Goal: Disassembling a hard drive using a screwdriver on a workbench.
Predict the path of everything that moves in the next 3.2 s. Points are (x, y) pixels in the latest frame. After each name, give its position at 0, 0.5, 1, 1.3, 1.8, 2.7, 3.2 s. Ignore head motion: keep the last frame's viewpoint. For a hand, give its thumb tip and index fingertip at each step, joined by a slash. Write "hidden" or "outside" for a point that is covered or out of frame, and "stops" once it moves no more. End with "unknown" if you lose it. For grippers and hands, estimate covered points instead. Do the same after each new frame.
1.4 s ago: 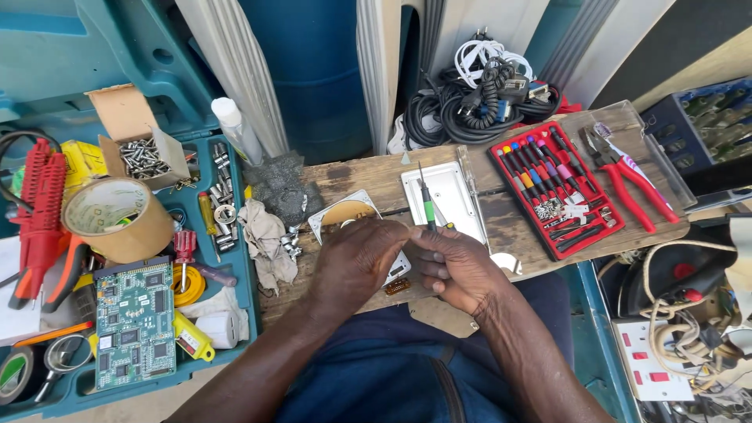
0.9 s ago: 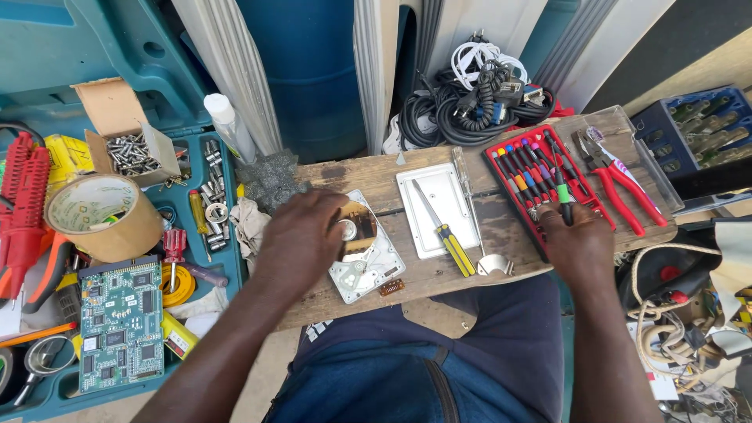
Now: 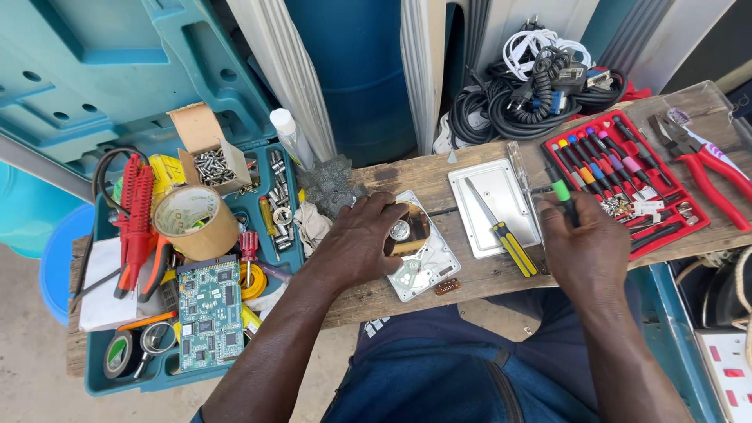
green and black precision screwdriver: (560, 189) (470, 215) (462, 224) (462, 224) (469, 224) (449, 228) (464, 239)
shiny hard drive platter: (407, 229) (407, 225) (415, 226) (420, 226) (409, 201) (363, 205) (389, 229)
small round metal spindle clamp: (399, 230) (399, 230) (399, 230) (399, 230) (378, 219) (361, 258) hidden
left hand: (398, 266)/(407, 208) (399, 264)/(405, 204) (403, 264)/(408, 201) (405, 262)/(409, 199) (399, 240)/(391, 177) (364, 215)/(379, 179) (403, 250)/(378, 192)
right hand: (543, 202)/(549, 203) (476, 220)/(480, 231) (467, 230)/(470, 235) (470, 228)/(470, 234) (478, 230)/(465, 225) (445, 227)/(438, 234) (438, 241)/(434, 243)

